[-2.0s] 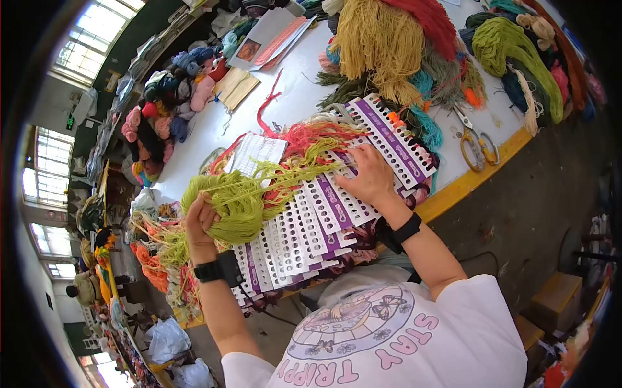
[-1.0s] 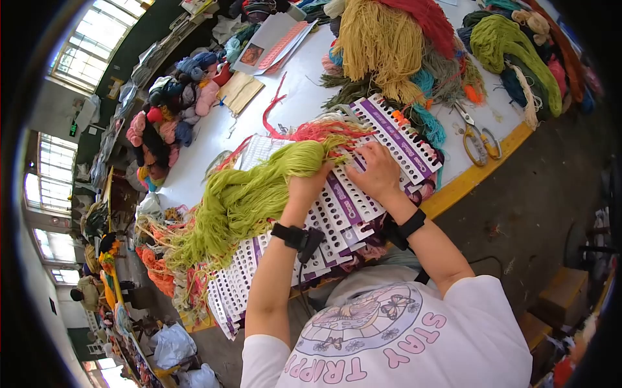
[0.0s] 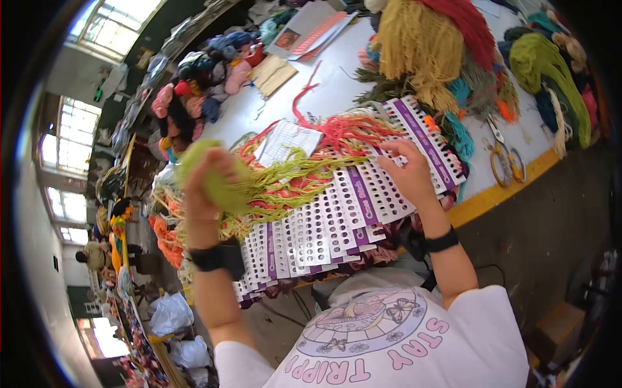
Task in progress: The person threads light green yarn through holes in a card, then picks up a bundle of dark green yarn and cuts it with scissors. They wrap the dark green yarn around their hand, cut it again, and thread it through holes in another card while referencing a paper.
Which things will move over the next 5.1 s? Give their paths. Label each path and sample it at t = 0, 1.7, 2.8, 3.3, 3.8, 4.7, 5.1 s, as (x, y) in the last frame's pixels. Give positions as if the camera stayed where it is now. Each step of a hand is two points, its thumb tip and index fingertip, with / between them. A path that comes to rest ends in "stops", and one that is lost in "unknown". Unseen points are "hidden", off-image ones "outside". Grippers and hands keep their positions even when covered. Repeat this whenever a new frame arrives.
light green yarn bundle: (216, 179) (226, 176) (293, 175) (295, 172) (292, 170) (277, 162) (254, 180)
light green yarn strand: hidden (420, 167) (392, 141) (385, 143) (380, 145) (343, 151) hidden
left hand: (205, 153)/(219, 155) (158, 176)/(159, 164) (384, 148)/(383, 155) (380, 145)/(383, 150) (360, 140)/(363, 141) (255, 134)/(256, 136) (227, 146)/(239, 146)
right hand: (381, 159)/(385, 148) (557, 189)/(555, 190) (395, 143)/(396, 145) (390, 146)/(389, 142) (392, 146)/(397, 148) (381, 157)/(392, 140) (381, 153)/(383, 144)

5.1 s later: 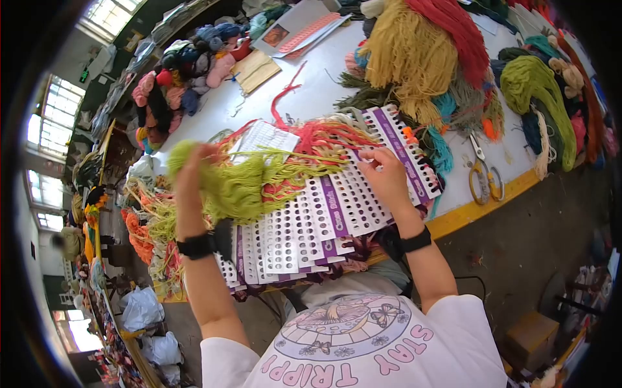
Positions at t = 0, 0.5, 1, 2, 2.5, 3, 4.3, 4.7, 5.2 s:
light green yarn bundle: (225, 184) (246, 191) (248, 188) (259, 173) (229, 174) (274, 164) (271, 161) (271, 157) (253, 170)
light green yarn strand: hidden hidden hidden (353, 160) (521, 198) (371, 150) (374, 142) (336, 147) hidden
left hand: (201, 147)/(213, 148) (320, 157)/(344, 158) (325, 158)/(339, 156) (244, 141)/(260, 132) (260, 137)/(268, 139) (363, 150)/(363, 155) (360, 141)/(367, 144) (266, 130)/(269, 131) (310, 142)/(335, 143)
right hand: (357, 165)/(361, 156) (331, 173)/(328, 174) (343, 165)/(335, 166) (416, 159)/(404, 156) (461, 143)/(448, 144) (375, 150)/(374, 150) (379, 144)/(380, 153) (378, 144)/(382, 148) (340, 165)/(338, 161)

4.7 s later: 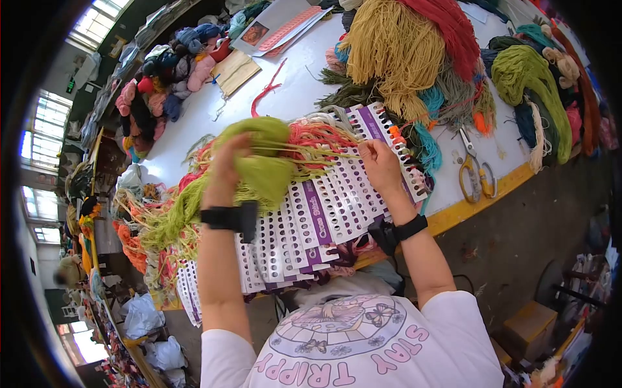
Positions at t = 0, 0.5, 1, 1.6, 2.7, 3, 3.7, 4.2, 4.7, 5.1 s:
light green yarn bundle: (251, 165) (227, 186) (228, 188) (233, 184) (256, 170) (255, 172) (262, 166) (253, 170) (232, 167) (234, 173)
light green yarn strand: hidden hidden hidden hidden (361, 148) (360, 141) (359, 139) (355, 144) (320, 146) hidden
left hand: (243, 137)/(247, 137) (282, 154)/(311, 152) (292, 165)/(315, 162) (305, 164)/(318, 160) (352, 149)/(355, 151) (347, 151)/(350, 147) (358, 146)/(359, 147) (338, 134)/(346, 134) (200, 137)/(204, 137) (287, 146)/(309, 141)
right hand: (361, 146)/(365, 149) (317, 175)/(315, 170) (321, 176)/(315, 174) (322, 176)/(317, 171) (360, 149)/(357, 148) (363, 144)/(366, 143) (366, 143)/(368, 140) (365, 145)/(371, 148) (372, 140)/(373, 142) (325, 166)/(323, 160)

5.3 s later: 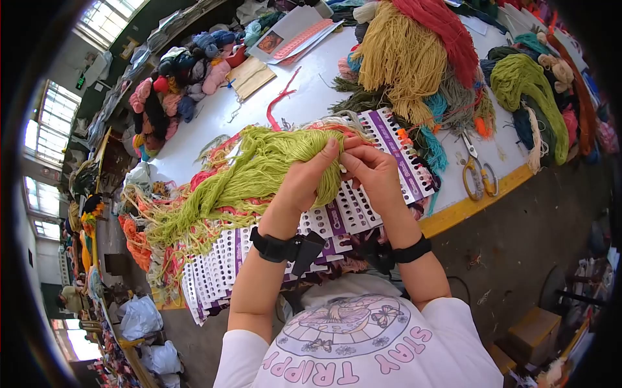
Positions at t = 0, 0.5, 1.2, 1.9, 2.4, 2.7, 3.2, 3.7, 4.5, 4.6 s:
light green yarn bundle: (260, 165) (260, 169) (240, 158) (286, 158) (288, 157) (288, 157) (290, 159) (293, 159) hidden hidden
light green yarn strand: hidden hidden (416, 164) (386, 141) (386, 140) (385, 139) (384, 144) (451, 185) hidden hidden
left hand: (330, 138)/(353, 142) (328, 139)/(350, 141) (173, 143)/(179, 132) (381, 145)/(383, 148) (378, 147)/(377, 151) (379, 148)/(380, 149) (380, 143)/(380, 148) (378, 146)/(375, 149) unknown
right hand: (344, 157)/(339, 153) (352, 157)/(347, 154) (523, 201)/(522, 202) (388, 143)/(384, 145) (393, 143)/(396, 145) (393, 146)/(396, 145) (390, 149)/(391, 145) (392, 140)/(398, 146) unknown

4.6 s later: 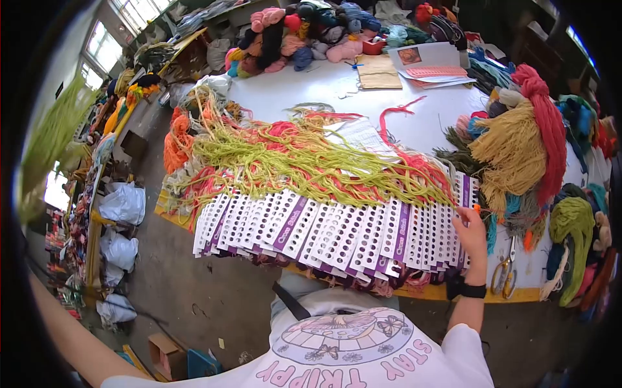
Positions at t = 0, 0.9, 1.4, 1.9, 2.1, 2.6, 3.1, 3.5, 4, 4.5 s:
light green yarn bundle: hidden (239, 283) (242, 282) (253, 286) (245, 284) (253, 280) (254, 279) (252, 281) (236, 287) (211, 295)
white printed paper sheet: (362, 135) (380, 36) (369, 106) (356, 175) (345, 172) (326, 193) (325, 193) (332, 182) (356, 183) (356, 183)

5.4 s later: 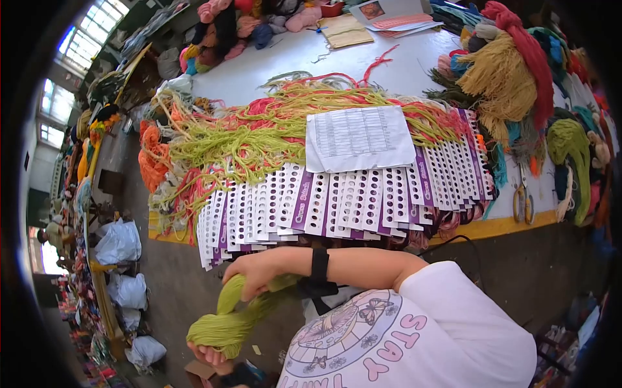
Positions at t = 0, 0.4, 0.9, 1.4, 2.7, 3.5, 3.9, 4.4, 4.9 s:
light green yarn bundle: (231, 318) (199, 321) (213, 319) (206, 314) (567, 93) (585, 155) (588, 138) (562, 168) (606, 159)
left hand: (195, 353)/(203, 343) (200, 341)/(173, 304) (201, 314)/(181, 288) (199, 317)/(180, 288) unknown
right hand: (248, 303)/(228, 288) (226, 323)/(208, 313) (234, 325)/(220, 313) (253, 324)/(233, 320) (543, 152)/(560, 108) (567, 165)/(575, 159) (577, 182)/(584, 167) (564, 180)/(568, 176) (598, 203)/(593, 150)

